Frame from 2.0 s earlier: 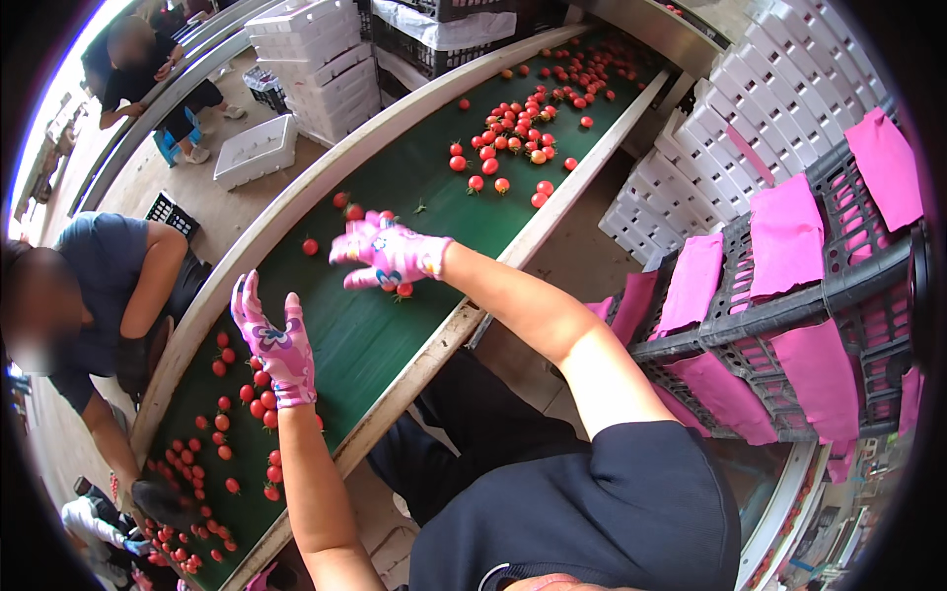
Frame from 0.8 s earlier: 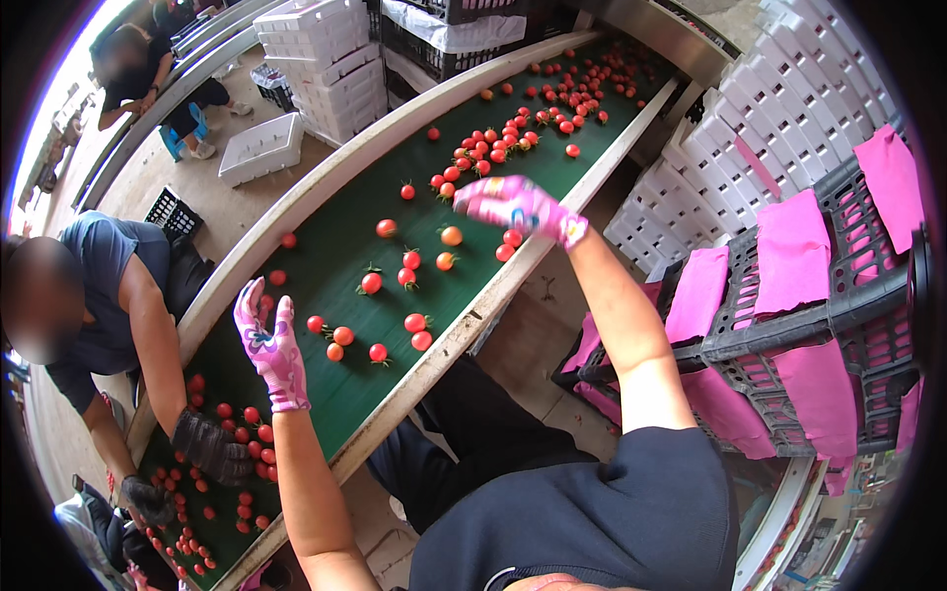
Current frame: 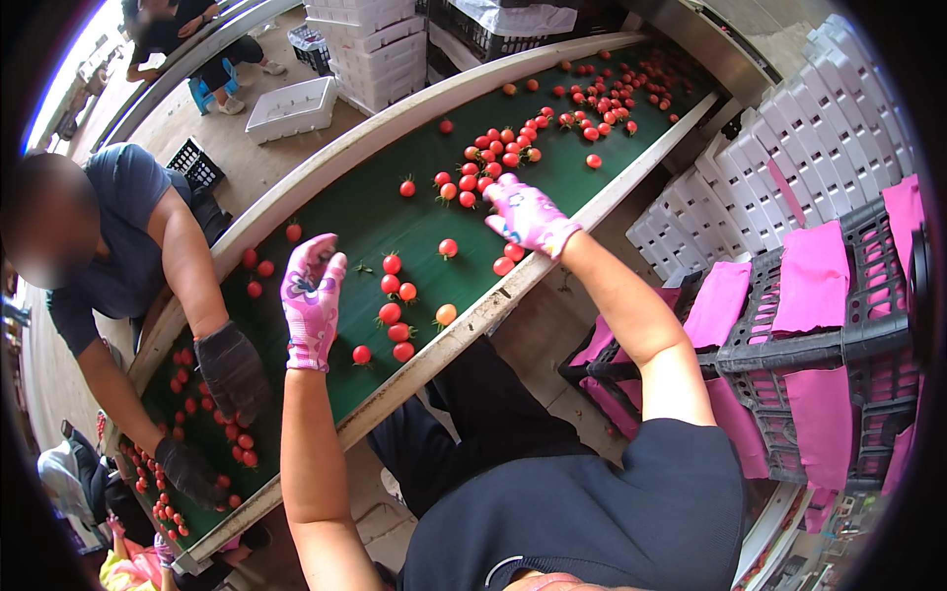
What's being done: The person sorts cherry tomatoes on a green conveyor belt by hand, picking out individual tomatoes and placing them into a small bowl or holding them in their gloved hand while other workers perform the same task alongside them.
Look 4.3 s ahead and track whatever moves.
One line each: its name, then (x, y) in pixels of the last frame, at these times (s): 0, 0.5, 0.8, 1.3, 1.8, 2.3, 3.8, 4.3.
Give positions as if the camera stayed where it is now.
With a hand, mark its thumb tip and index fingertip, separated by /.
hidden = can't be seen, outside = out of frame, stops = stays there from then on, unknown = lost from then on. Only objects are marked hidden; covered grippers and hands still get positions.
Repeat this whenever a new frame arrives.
handful of red cherry tomatoes: hidden (332, 276) (324, 277) (315, 275) (312, 272) (320, 271) (317, 272) (352, 277)
left hand: (342, 261)/(335, 240) (310, 242)/(346, 244) (292, 250)/(329, 244) (282, 249)/(318, 240) (273, 254)/(308, 239) (289, 245)/(324, 233) (284, 242)/(320, 230) (330, 243)/(362, 241)
right hand: (489, 221)/(488, 196) (433, 163)/(452, 130) (432, 281)/(421, 264) (519, 141)/(516, 131) (542, 268)/(538, 261) (498, 164)/(508, 131) (520, 173)/(523, 158) (433, 223)/(419, 197)

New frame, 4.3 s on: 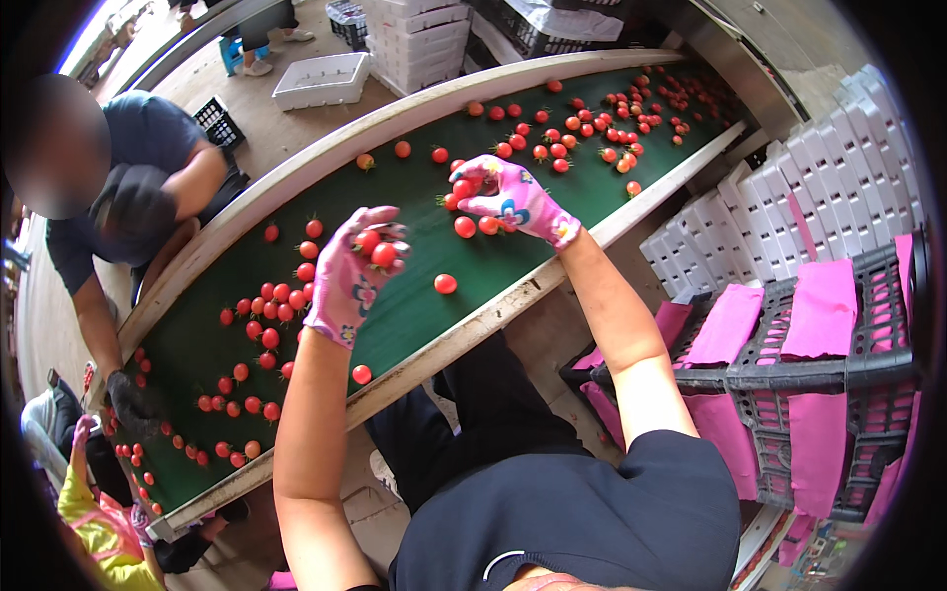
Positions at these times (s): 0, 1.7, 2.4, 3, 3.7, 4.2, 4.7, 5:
handful of red cherry tomatoes: (376, 248) (344, 249) (341, 246) (308, 243) (312, 246) stops
red cherry tomato: hidden (498, 198) (560, 341) hidden hidden hidden hidden hidden
left hand: (358, 211)/(391, 213) (317, 210)/(357, 202) (312, 208)/(353, 200) (274, 212)/(313, 197) (280, 216)/(305, 199) (285, 212)/(322, 198) stops
right hand: (465, 204)/(454, 178) (499, 213)/(483, 177) (562, 342)/(551, 320) (488, 214)/(487, 174) (488, 274)/(478, 253) (418, 254)/(400, 237) (434, 253)/(431, 206) (466, 234)/(464, 203)

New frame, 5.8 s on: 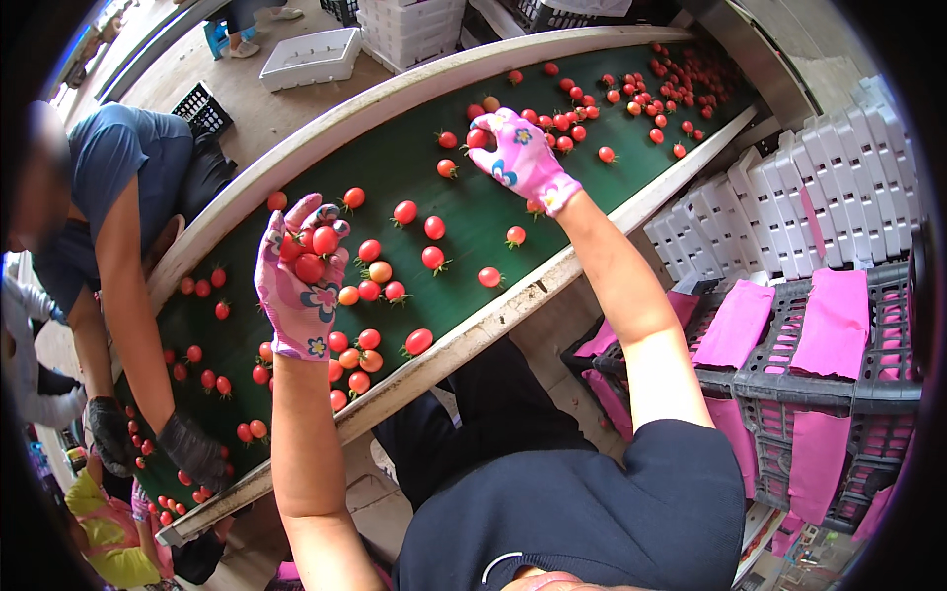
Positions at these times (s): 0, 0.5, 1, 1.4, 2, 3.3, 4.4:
handful of red cherry tomatoes: (308, 251) (322, 248) (311, 252) (279, 258) (291, 261) stops
left hand: (271, 216)/(314, 197) (289, 210)/(332, 197) (277, 213)/(320, 197) (241, 229)/(281, 201) (252, 227)/(295, 202) stops
right hand: (476, 151)/(480, 131) (585, 266)/(575, 264) (600, 218)/(614, 193) (457, 254)/(443, 223) (460, 199)/(448, 179) (507, 210)/(521, 163) (521, 190)/(510, 165)

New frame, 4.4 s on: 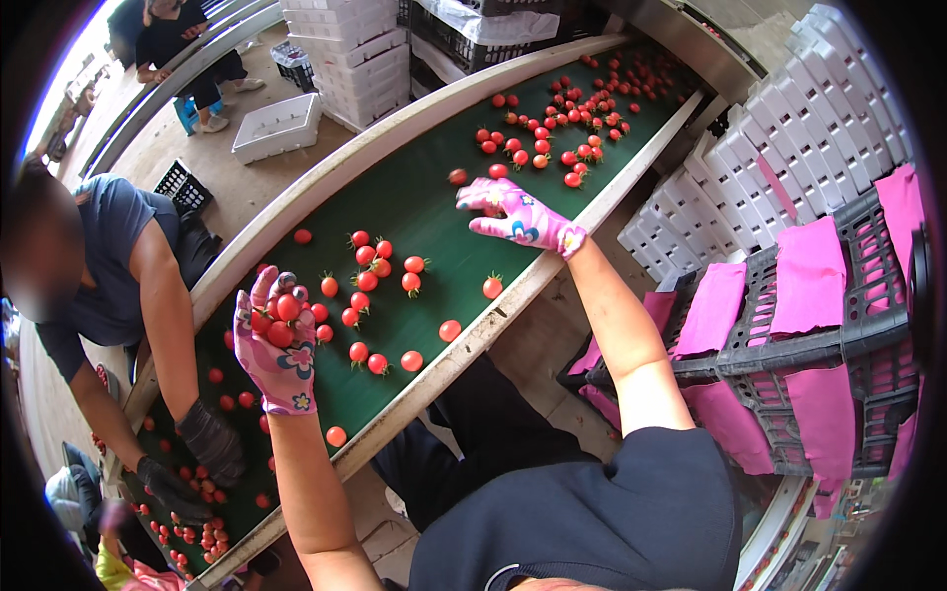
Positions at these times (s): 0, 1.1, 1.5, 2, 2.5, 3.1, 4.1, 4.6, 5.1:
handful of red cherry tomatoes: (277, 319) (333, 287) (318, 267) (196, 328) (126, 340) hidden hidden hidden hidden
left hand: (238, 293)/(271, 269) (302, 258)/(328, 243) (284, 244)/(323, 220) (150, 336)/(159, 287) (104, 344)/(113, 330) (111, 312)/(120, 307) (194, 365)/(171, 360) (301, 228)/(266, 224) (386, 141)/(362, 129)
right hand: (473, 228)/(461, 207) (503, 149)/(498, 130) (317, 265)/(299, 239) (321, 248)/(302, 196) (330, 257)/(297, 226) (343, 251)/(317, 219) (431, 323)/(401, 295) (474, 217)/(464, 182) (489, 127)/(486, 115)

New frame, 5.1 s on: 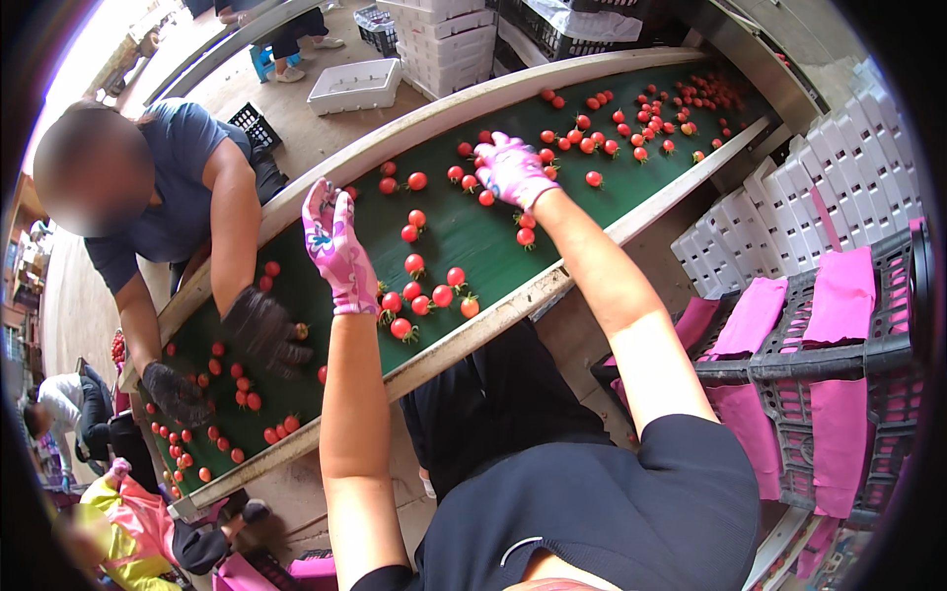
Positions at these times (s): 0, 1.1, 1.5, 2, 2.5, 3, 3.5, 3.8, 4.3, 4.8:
handful of red cherry tomatoes: hidden (462, 196) (457, 190) (495, 182) (481, 164) (486, 156) (497, 156) (502, 153) (509, 150) (538, 141)
left hand: (346, 197)/(328, 181) (454, 166)/(474, 168) (445, 158)/(468, 158) (483, 150)/(502, 155) (456, 137)/(483, 136) (458, 123)/(481, 135) (473, 121)/(495, 133) (478, 119)/(501, 130) (485, 118)/(505, 125) (516, 105)/(533, 114)
right hand: (480, 165)/(481, 150) (592, 153)/(596, 133) (577, 171)/(571, 134) (577, 176)/(578, 152) (512, 135)/(512, 107) (586, 131)/(581, 119) (605, 148)/(600, 140) (634, 132)/(646, 117) (594, 113)/(598, 95) (628, 103)/(632, 89)

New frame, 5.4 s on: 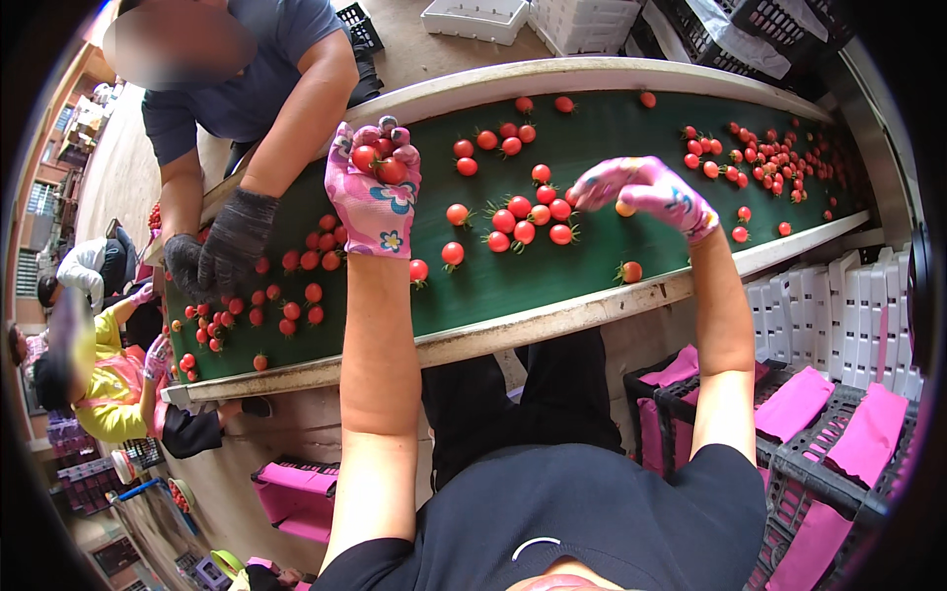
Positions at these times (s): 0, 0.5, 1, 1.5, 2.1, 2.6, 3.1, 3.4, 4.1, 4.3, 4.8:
handful of red cherry tomatoes: (377, 160) (414, 152) (432, 151) (437, 149) (448, 147) (460, 147) (452, 148) (448, 147) (459, 150) stops
left hand: (340, 128)/(365, 134) (376, 116)/(405, 128) (393, 112)/(419, 127) (404, 107)/(430, 119) (413, 102)/(444, 113) (428, 102)/(457, 115) (420, 103)/(450, 114) (414, 102)/(448, 114) (427, 105)/(458, 118) (439, 104)/(470, 119) (434, 106)/(462, 120)
right hand: (616, 204)/(580, 187) (619, 142)/(611, 126) (648, 159)/(674, 138) (652, 159)/(667, 136) (699, 181)/(708, 165) (660, 171)/(660, 147) (668, 190)/(674, 151) (701, 185)/(730, 157) (649, 154)/(644, 141) (680, 144)/(692, 127) (663, 142)/(681, 119)

